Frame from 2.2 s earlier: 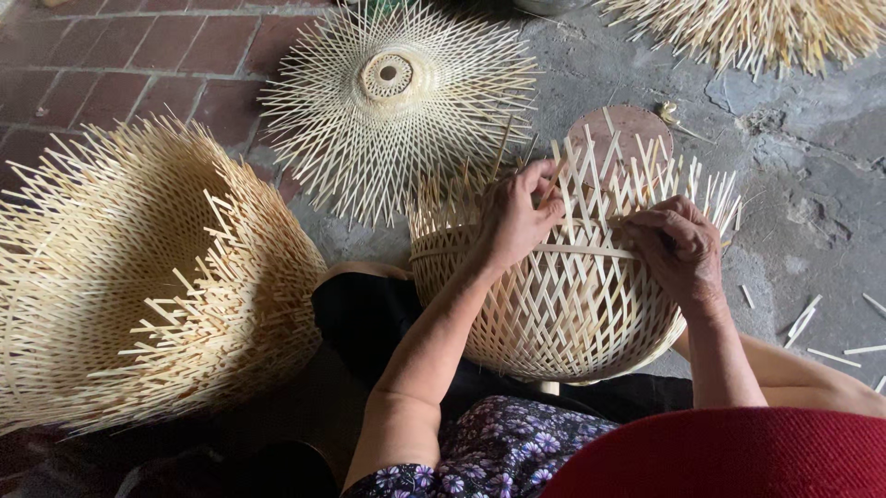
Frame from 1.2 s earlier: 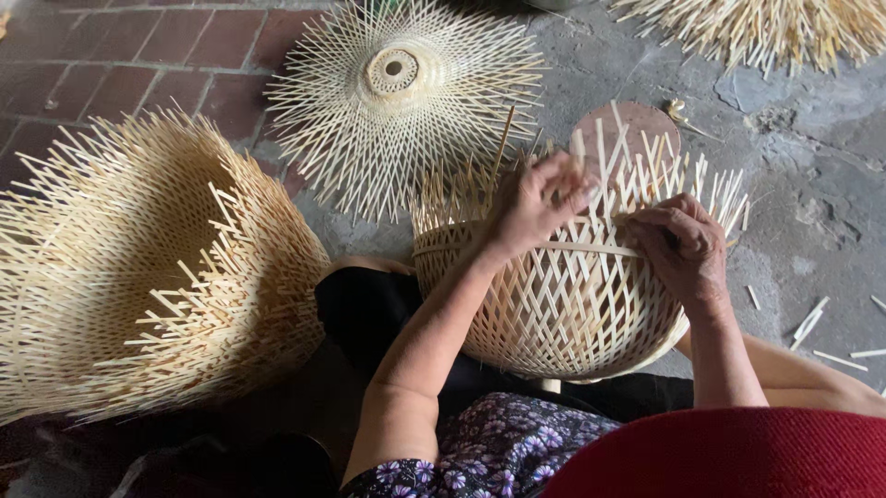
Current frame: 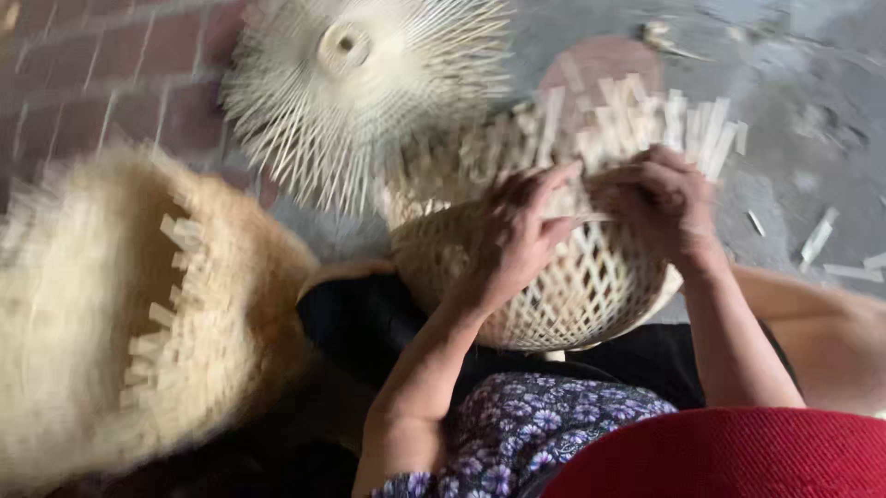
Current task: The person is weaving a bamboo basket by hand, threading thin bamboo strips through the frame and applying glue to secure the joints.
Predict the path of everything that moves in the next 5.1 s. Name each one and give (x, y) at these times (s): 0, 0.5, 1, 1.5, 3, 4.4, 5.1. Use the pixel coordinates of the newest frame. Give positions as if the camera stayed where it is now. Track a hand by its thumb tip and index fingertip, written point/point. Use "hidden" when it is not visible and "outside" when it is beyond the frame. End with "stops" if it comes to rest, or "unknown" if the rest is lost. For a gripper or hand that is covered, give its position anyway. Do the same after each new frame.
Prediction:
open-weave bamboo basket: (554, 224) (541, 234) (531, 250) (537, 253) (533, 233) (535, 247) (525, 239)
thin bamboo weaving strip: hidden (633, 182) (616, 195) (636, 199) (579, 191) stops
left hand: (578, 218)/(567, 164) (573, 212)/(572, 187) (558, 210)/(554, 203) (574, 215)/(570, 208) (549, 174)/(538, 159) (544, 182)/(535, 166) (557, 170)/(551, 137)
right hand: (613, 187)/(611, 173) (656, 191)/(661, 175) (580, 203)/(573, 164) (593, 208)/(591, 184) (608, 186)/(618, 194) (603, 197)/(605, 202) (594, 192)/(603, 198)

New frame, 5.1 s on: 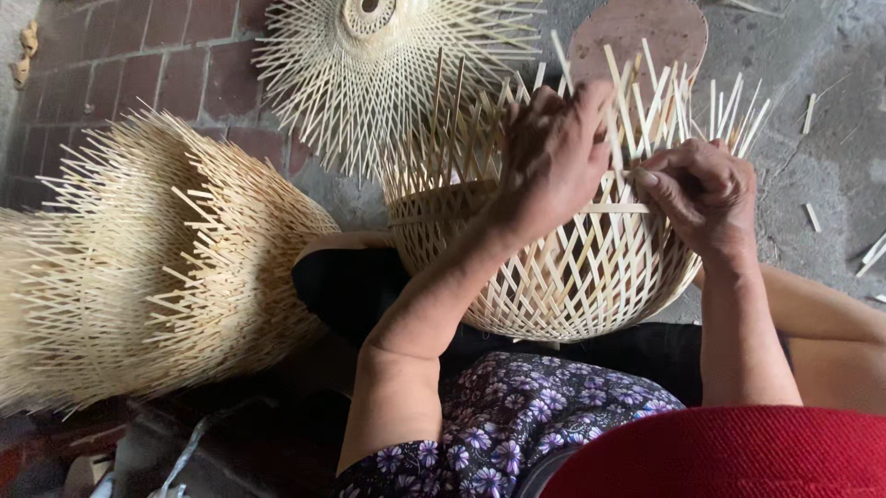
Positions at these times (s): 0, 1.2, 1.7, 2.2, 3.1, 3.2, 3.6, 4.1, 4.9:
open-weave bamboo basket: (556, 212) (571, 195) (552, 212) (550, 218) (552, 221) (553, 217) (554, 213) (558, 223) (568, 239)
thin bamboo weaving strip: (623, 173) (678, 165) (685, 165) (679, 176) (658, 166) (662, 162) hidden hidden (650, 192)
left hand: (604, 141)/(601, 101) (628, 179)/(640, 149) (643, 164)/(645, 153) (647, 179)/(637, 172) (653, 193)/(643, 146) (654, 212)/(645, 149) (643, 217)/(639, 154) (637, 222)/(638, 155) (396, 203)/(424, 186)
right hand: (642, 169)/(651, 177) (707, 148)/(714, 138) (666, 144)/(668, 122) (670, 164)/(671, 158) (681, 160)/(686, 162) (689, 159)/(702, 156) (770, 198)/(800, 147) (755, 179)/(770, 143) (732, 197)/(702, 179)

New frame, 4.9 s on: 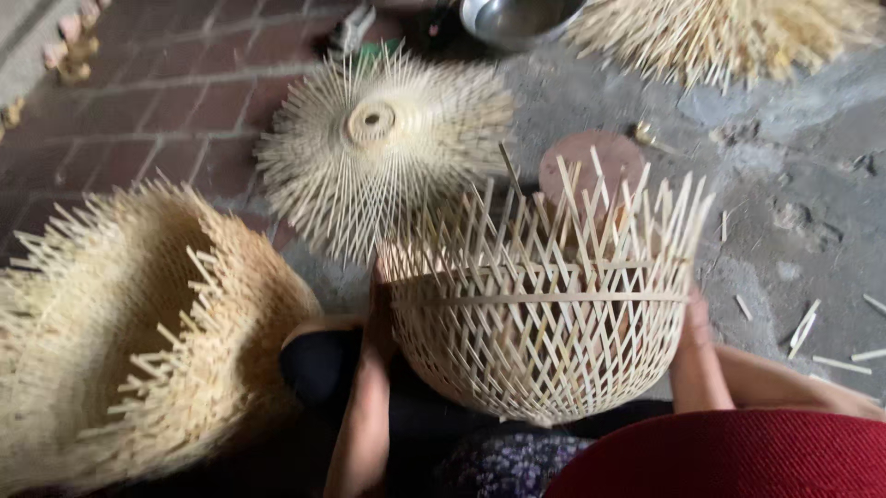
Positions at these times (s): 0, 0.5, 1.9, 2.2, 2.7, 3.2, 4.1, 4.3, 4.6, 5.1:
open-weave bamboo basket: (540, 302) (557, 283) (536, 307) (530, 304) (533, 285) (532, 285) (533, 280) (538, 279) (539, 276) (545, 293)
thin bamboo weaving strip: (609, 264) (607, 257) (565, 267) (569, 263) (584, 253) (574, 257) (555, 255) (555, 257) (559, 253) (573, 243)
left hand: (378, 259)/(404, 245) (384, 263)/(398, 252) (554, 281)/(544, 263) (565, 280)/(544, 268) (554, 277)/(544, 258) (550, 262)/(537, 246) (532, 247)/(526, 236) (521, 242)/(518, 231) (530, 249)/(526, 237) (550, 274)/(549, 257)
right hand: (674, 273)/(650, 256) (707, 243)/(697, 243) (588, 222)/(576, 218) (583, 265)/(592, 241) (591, 268)/(596, 261) (586, 245)/(593, 233) (560, 323)/(564, 319) (559, 320)/(564, 316) (564, 315)/(567, 313) (586, 252)/(577, 235)

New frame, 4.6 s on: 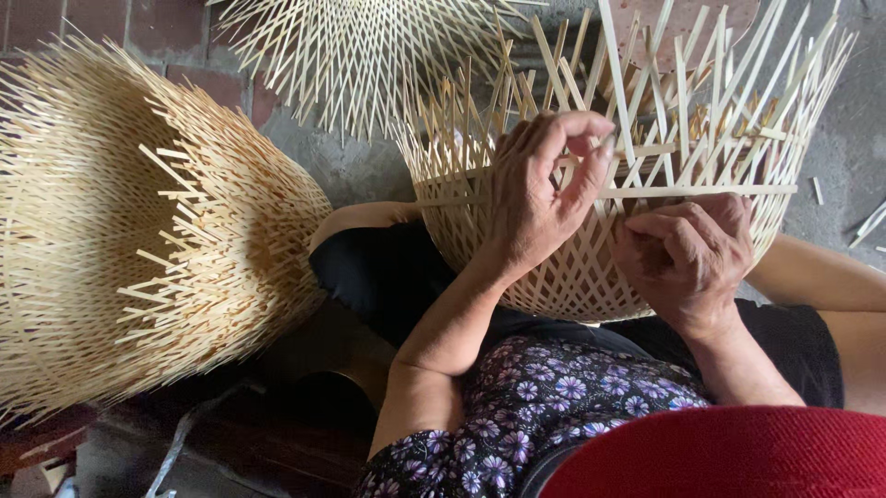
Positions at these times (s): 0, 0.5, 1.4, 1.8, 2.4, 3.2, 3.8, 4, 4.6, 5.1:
open-weave bamboo basket: (609, 180) (613, 201) (595, 202) (595, 204) (596, 208) (594, 208) (605, 195) (615, 182) (595, 181) (595, 204)
thin bamboo weaving strip: (651, 149) (666, 134) (690, 109) (695, 104) (678, 134) (666, 132) (662, 129) (670, 115) (609, 154) hidden
left hand: (607, 143)/(604, 126) (622, 176)/(627, 154) (662, 164)/(641, 149) (655, 158)/(643, 148) (653, 152)/(640, 150) (653, 145)/(656, 123) (650, 129)/(630, 141) (633, 111)/(623, 80) (516, 132)/(508, 115) (545, 124)/(545, 111)
right hand: (628, 226)/(638, 226) (674, 144)/(667, 121) (681, 124)/(681, 110) (687, 129)/(687, 118) (693, 147)/(701, 133) (672, 146)/(679, 128) (665, 163)/(678, 139) (666, 154)/(678, 137) (664, 150)/(677, 141) (658, 166)/(660, 147)

